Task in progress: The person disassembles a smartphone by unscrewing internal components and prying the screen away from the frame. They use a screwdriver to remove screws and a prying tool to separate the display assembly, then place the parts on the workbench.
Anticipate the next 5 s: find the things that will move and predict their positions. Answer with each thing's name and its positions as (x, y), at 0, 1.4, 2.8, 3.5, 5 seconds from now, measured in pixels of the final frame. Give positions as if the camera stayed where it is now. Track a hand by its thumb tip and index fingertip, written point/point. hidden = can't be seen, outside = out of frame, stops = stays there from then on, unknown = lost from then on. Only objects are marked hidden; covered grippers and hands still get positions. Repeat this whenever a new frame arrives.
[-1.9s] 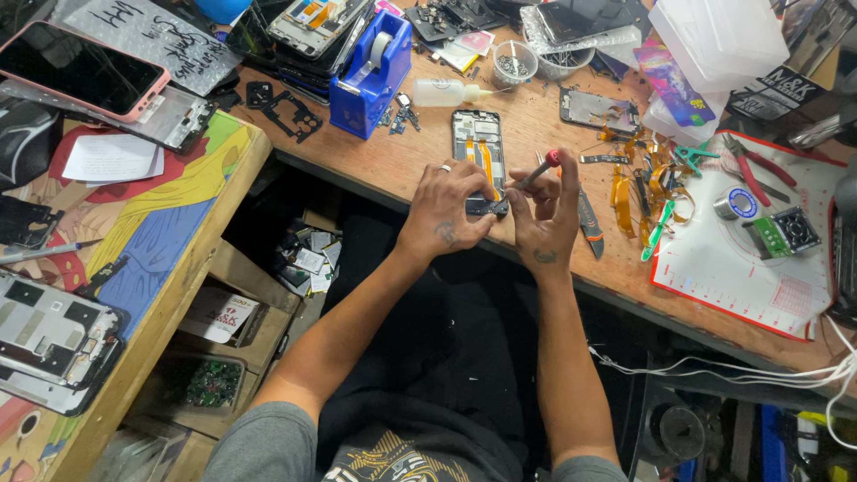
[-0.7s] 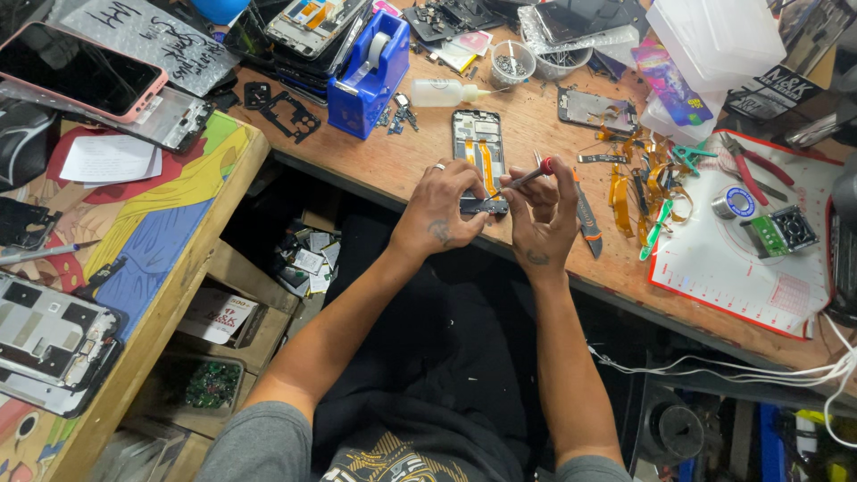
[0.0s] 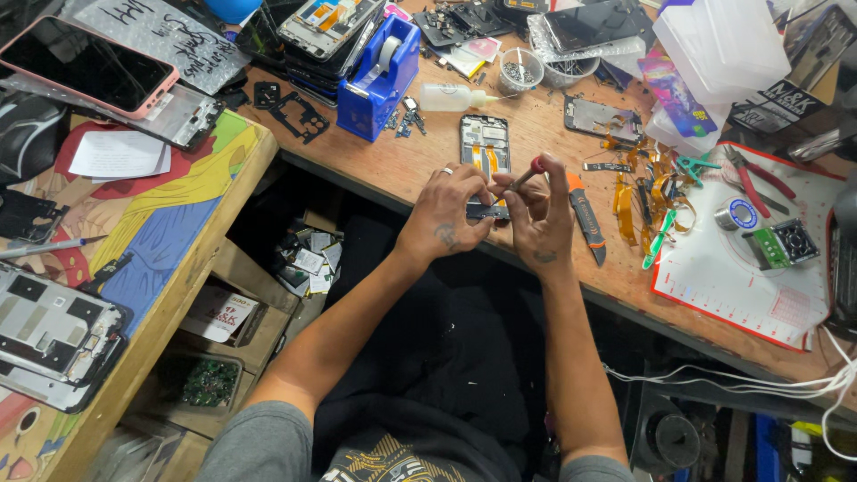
precision screwdriver with red cap: (522, 178) (526, 182) (527, 184) (531, 179) (575, 183)
left hand: (492, 223)/(483, 202) (491, 224)/(482, 206) (491, 223)/(482, 206) (491, 226)/(484, 203) (536, 77)/(519, 78)
right hand: (504, 195)/(538, 156) (510, 192)/(546, 158) (508, 195)/(549, 161) (510, 192)/(560, 156) (553, 192)/(625, 166)

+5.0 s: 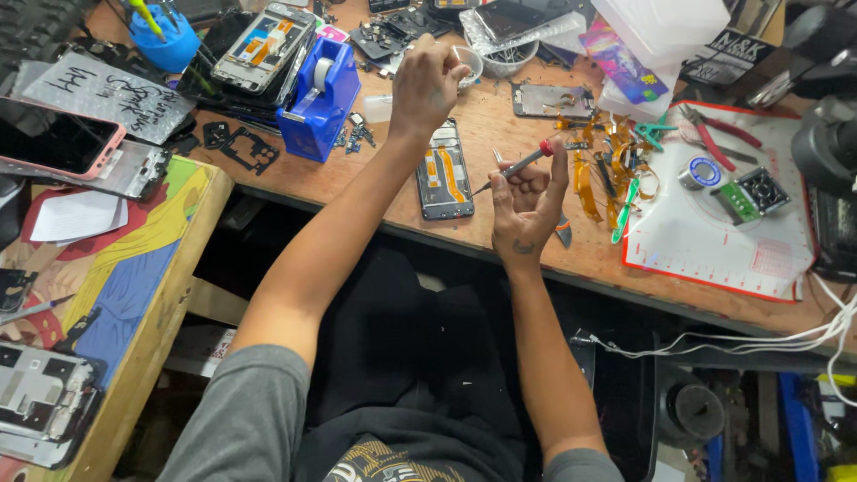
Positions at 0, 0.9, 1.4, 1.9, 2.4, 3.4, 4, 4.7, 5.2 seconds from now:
precision screwdriver with red cap: (516, 166) (491, 169) (495, 170) (477, 175) (470, 178) (463, 170) (471, 179) stops
left hand: (468, 70)/(452, 73) (447, 224)/(441, 198) (449, 223)/(442, 201) (445, 221)/(442, 203) stops
right hand: (497, 178)/(560, 141) (473, 187)/(521, 144) (476, 184)/(525, 142) (460, 194)/(498, 149) (454, 194)/(482, 155) (452, 187)/(473, 148) (460, 186)/(485, 156) (448, 195)/(476, 161) (453, 191)/(481, 160)

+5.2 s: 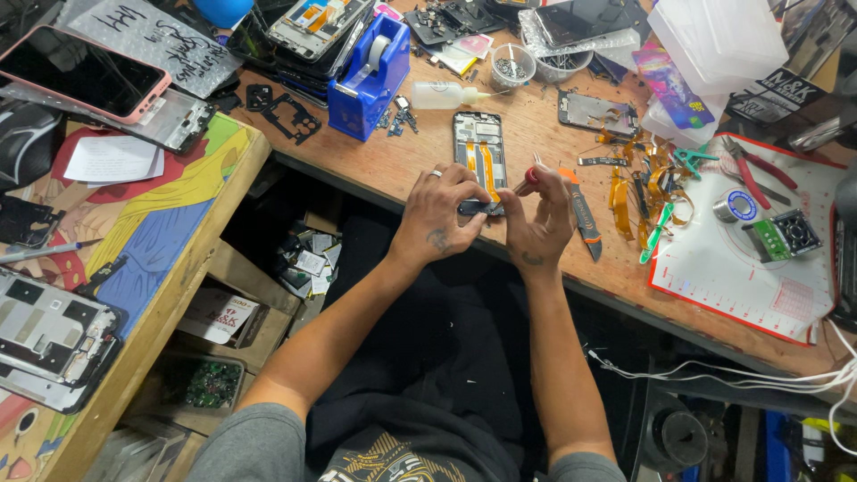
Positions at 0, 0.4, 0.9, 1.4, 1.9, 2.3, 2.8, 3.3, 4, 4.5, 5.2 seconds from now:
right hand: (501, 193)/(537, 166) (498, 196)/(534, 169) (501, 195)/(535, 168) (502, 193)/(539, 164) (507, 192)/(542, 163) (503, 188)/(544, 152) (510, 190)/(554, 156) (497, 195)/(534, 162) (491, 202)/(529, 177) (493, 194)/(537, 168) (500, 191)/(529, 153)

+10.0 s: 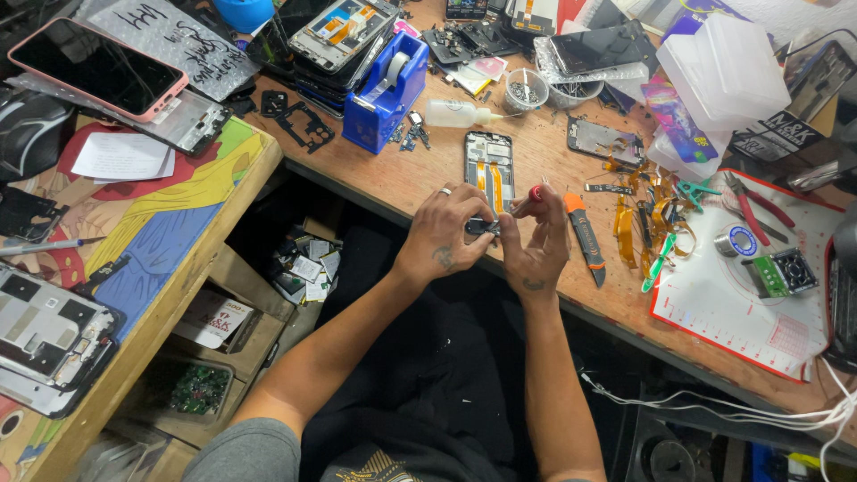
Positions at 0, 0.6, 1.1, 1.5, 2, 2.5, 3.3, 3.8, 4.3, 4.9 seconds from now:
precision screwdriver with red cap: (522, 206) (521, 210) (521, 210) (524, 207) (530, 201) (544, 200) (522, 203) (522, 204) (506, 202) (507, 204)
left hand: (491, 238)/(485, 222) (491, 238)/(483, 222) (492, 238)/(484, 222) (494, 237)/(489, 220) (485, 238)/(476, 209) (480, 235)/(478, 216) (470, 233)/(478, 214) (473, 232)/(479, 216) (481, 234)/(479, 216) (482, 234)/(478, 216)
right hand: (501, 219)/(543, 187) (498, 223)/(540, 192) (499, 221)/(540, 190) (508, 219)/(549, 185) (513, 212)/(558, 181) (522, 209)/(576, 181) (505, 215)/(549, 184) (503, 216)/(550, 186) (492, 217)/(524, 180) (487, 214)/(523, 182)

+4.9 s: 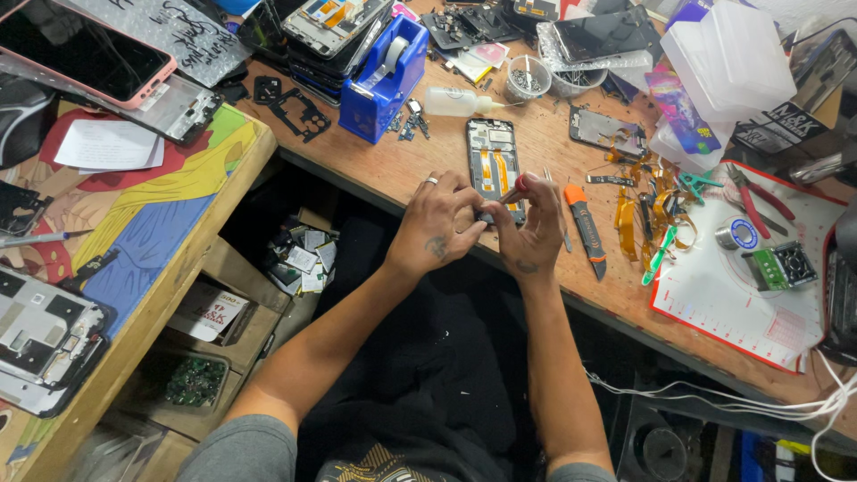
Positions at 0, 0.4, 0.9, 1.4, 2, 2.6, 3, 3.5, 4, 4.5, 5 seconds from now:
precision screwdriver with red cap: (510, 195) (509, 199) (513, 189) (512, 192) (520, 186) (539, 184) (547, 183) (548, 186) (558, 188) (569, 186) (546, 182)
left hand: (483, 226)/(479, 207) (482, 226)/(477, 209) (482, 226)/(480, 210) (484, 226)/(479, 210) (483, 227)/(480, 202) (481, 205)/(481, 197) (479, 210)/(475, 196) (488, 208)/(477, 204) (493, 183)/(485, 172) (547, 56)/(536, 55) (480, 178)/(500, 164)
right hand: (488, 206)/(527, 174) (490, 209)/(523, 178) (502, 203)/(533, 167) (493, 205)/(535, 172) (503, 201)/(554, 166) (522, 193)/(587, 165) (522, 193)/(586, 165) (526, 195)/(593, 170) (534, 196)/(604, 172) (544, 196)/(613, 171) (524, 194)/(584, 165)

